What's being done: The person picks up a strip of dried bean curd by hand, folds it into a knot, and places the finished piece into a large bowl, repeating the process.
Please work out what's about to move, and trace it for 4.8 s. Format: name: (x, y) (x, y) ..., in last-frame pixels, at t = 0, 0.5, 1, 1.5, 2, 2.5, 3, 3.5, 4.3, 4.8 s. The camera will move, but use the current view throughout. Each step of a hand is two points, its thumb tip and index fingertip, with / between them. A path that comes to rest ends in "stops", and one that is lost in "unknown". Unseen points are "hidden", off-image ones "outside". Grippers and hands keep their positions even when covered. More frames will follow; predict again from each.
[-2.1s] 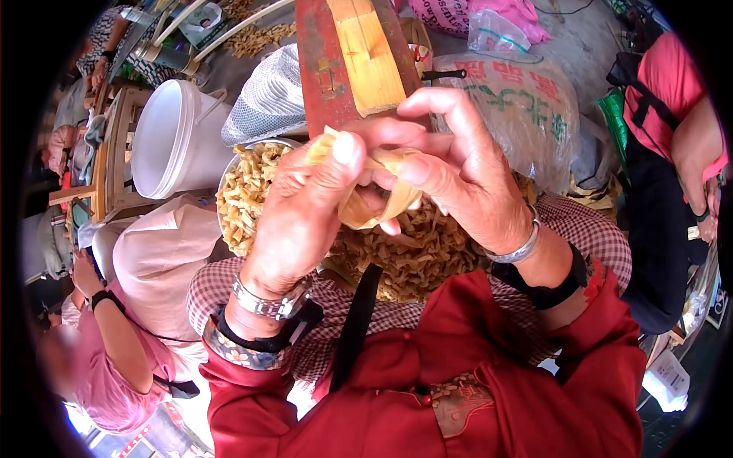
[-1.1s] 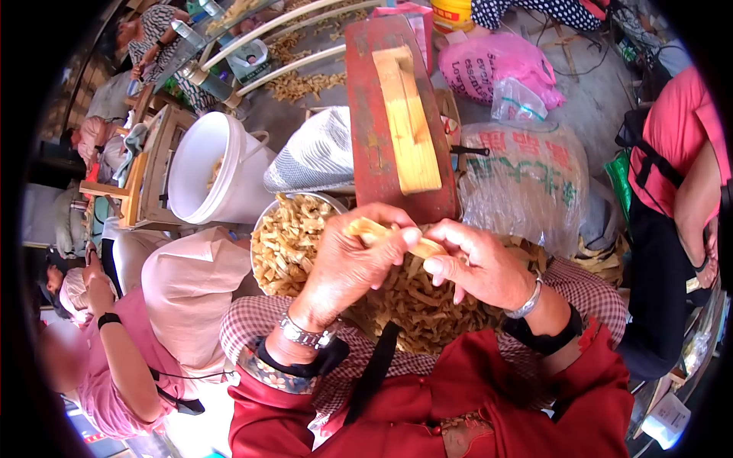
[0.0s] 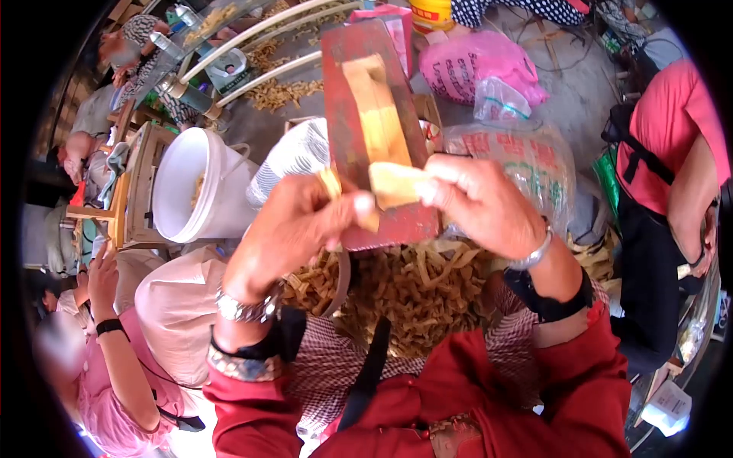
long dried bean curd strip: (399, 181) (405, 321) (414, 280) (417, 294) (414, 284) (406, 275) (388, 275) (398, 142) (365, 321) (364, 347)
left hand: (368, 202)/(358, 224) (426, 279)/(433, 290) (418, 275)/(412, 265) (420, 302)/(422, 252) (407, 264)/(424, 237) (327, 237)/(389, 238) (390, 265)/(393, 265) (347, 128)/(351, 130) (396, 319)/(390, 304) (423, 280)/(426, 278)
right hand: (432, 183)/(429, 195) (373, 395)/(382, 387) (425, 256)/(408, 274) (436, 282)/(414, 273) (439, 268)/(423, 248) (448, 265)/(451, 267) (411, 293)/(414, 294) (444, 144)/(460, 156) (378, 344)/(401, 327) (377, 365)/(389, 355)

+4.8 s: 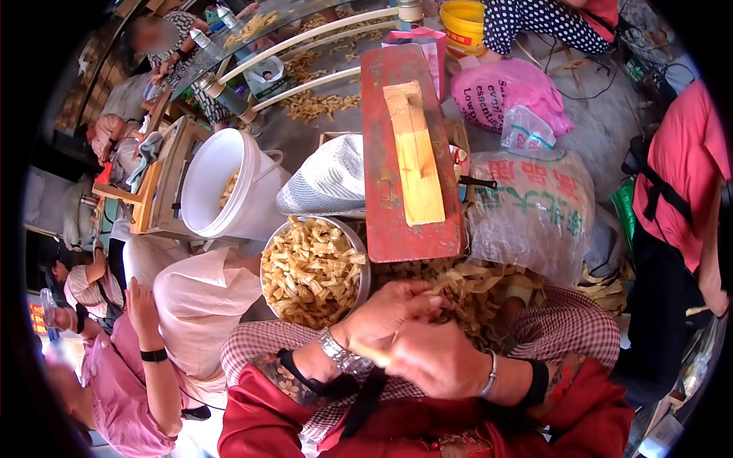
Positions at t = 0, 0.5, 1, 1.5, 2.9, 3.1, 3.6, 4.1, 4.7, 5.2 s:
long dried bean curd strip: (378, 353) (422, 294) (425, 308) (424, 312) (410, 289) (405, 298) (409, 273) (412, 283) (422, 144) (436, 186)
left hand: (440, 295)/(444, 294) (412, 291)/(424, 284) (421, 322)/(436, 279) (445, 327)/(452, 268) (384, 253)/(425, 274) (366, 244)/(423, 284) (342, 236)/(396, 258) (399, 269)/(403, 265) (374, 133)/(382, 137) (384, 191)/(385, 202)
right hand: (389, 369)/(402, 361) (434, 285)/(432, 300) (434, 310)/(439, 304) (442, 293)/(430, 303) (437, 302)/(447, 295) (439, 306)/(448, 300) (448, 292)/(460, 291) (423, 297)/(427, 297) (465, 147)/(477, 154) (455, 200)/(466, 203)

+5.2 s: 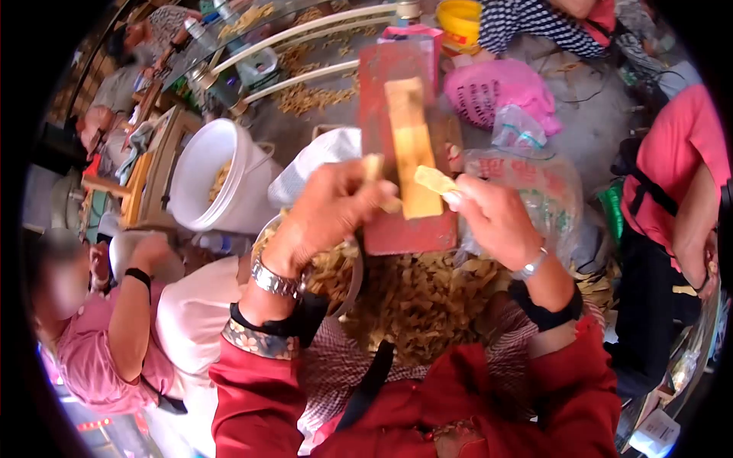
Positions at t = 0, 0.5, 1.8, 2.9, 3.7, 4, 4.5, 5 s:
long dried bean curd strip: (438, 182) (417, 318) (415, 270) (422, 285) (421, 275) (394, 265) (412, 280) (407, 249)
left hand: (389, 186)/(388, 196) (427, 284)/(434, 307) (411, 261)/(404, 257) (418, 254)/(433, 243) (364, 235)/(417, 254) (346, 224)/(398, 241) (407, 263)/(405, 273) (370, 226)/(371, 236)
right hand: (456, 196)/(466, 199) (366, 384)/(388, 373) (423, 277)/(422, 247) (430, 276)/(419, 274) (482, 252)/(462, 266) (430, 280)/(429, 281) (421, 293)/(419, 283) (448, 258)/(458, 262)

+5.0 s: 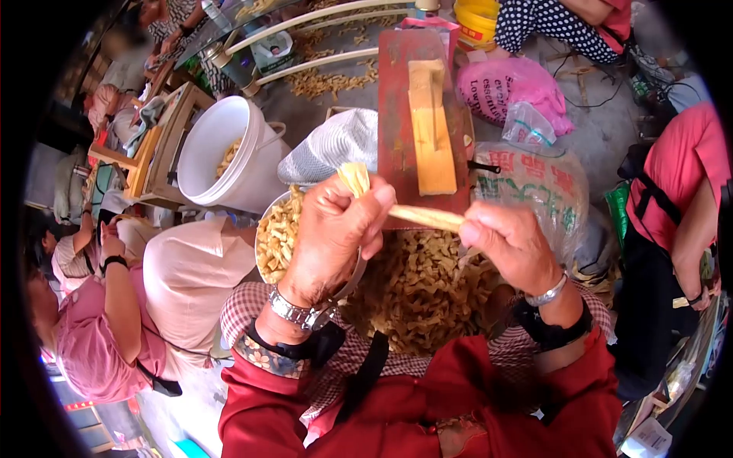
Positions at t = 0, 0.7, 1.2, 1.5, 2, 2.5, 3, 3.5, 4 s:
long dried bean curd strip: (421, 216) (449, 136) (437, 292) (451, 263) (425, 265) (438, 277) (442, 269) (424, 255) (425, 256)
left hand: (386, 189)/(387, 200) (398, 116)/(387, 123) (441, 274)/(430, 302) (450, 272)/(449, 273) (420, 268)/(421, 252) (433, 275)/(442, 238) (430, 246)/(456, 250) (358, 200)/(422, 223) (429, 241)/(421, 238)
right hand: (462, 228)/(471, 235) (471, 139)/(480, 146) (387, 355)/(402, 346) (386, 379)/(398, 367) (436, 248)/(425, 262) (455, 257)/(446, 257) (477, 232)/(450, 227) (463, 251)/(460, 251) (432, 266)/(432, 267)

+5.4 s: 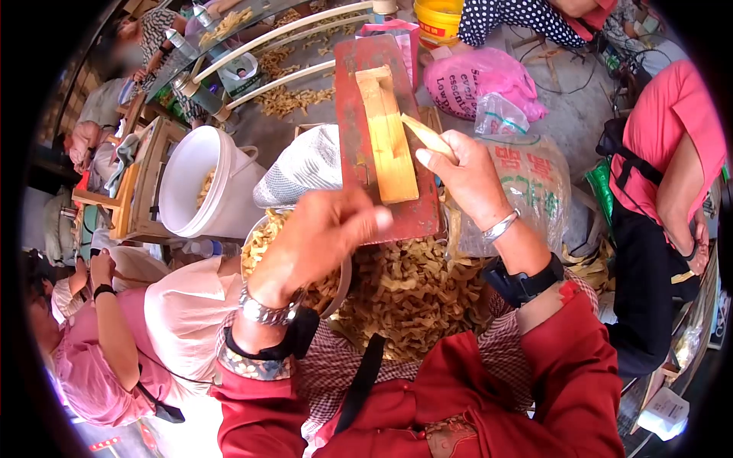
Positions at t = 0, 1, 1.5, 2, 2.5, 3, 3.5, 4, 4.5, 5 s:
long dried bean curd strip: (428, 137) (424, 181) (427, 198) (365, 372) (382, 358) (373, 350) (361, 369) (390, 380) (384, 361) (403, 363)
wooden cutter block with blade: (387, 135) (391, 156) stops
left hand: (382, 218)/(371, 223) (397, 205)/(379, 170) (377, 233)/(382, 222) (384, 298)/(396, 311) (360, 359)/(351, 378) (377, 373)/(369, 368) (368, 368)/(369, 348) (383, 395)/(393, 358) (405, 370)/(411, 339) (340, 345)/(384, 354)
right hand: (422, 152)/(435, 155) (421, 191)/(423, 181) (441, 206)/(430, 222) (364, 384)/(362, 376) (390, 351)/(386, 340) (379, 350)/(381, 345) (372, 374)/(379, 359) (406, 365)/(405, 368) (406, 347)/(402, 325) (456, 342)/(449, 341)

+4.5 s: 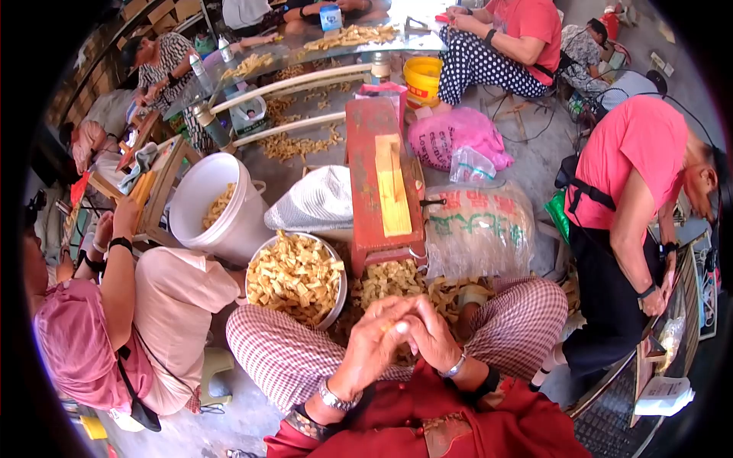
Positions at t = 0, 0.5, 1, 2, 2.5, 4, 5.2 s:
long dried bean curd strip: (389, 327) (406, 324) (387, 323) (405, 183) (395, 298) (380, 329) (397, 322)
left hand: (409, 325)/(411, 303) (359, 303)/(392, 314) (389, 313)/(389, 318) (367, 174)/(368, 182) (379, 301)/(386, 309) (375, 322)/(382, 304) (362, 304)/(390, 309)
right hand: (406, 315)/(401, 305) (445, 305)/(438, 314) (403, 328)/(401, 329) (424, 186)/(426, 184) (377, 325)/(383, 322) (392, 318)/(390, 319) (423, 321)/(431, 322)

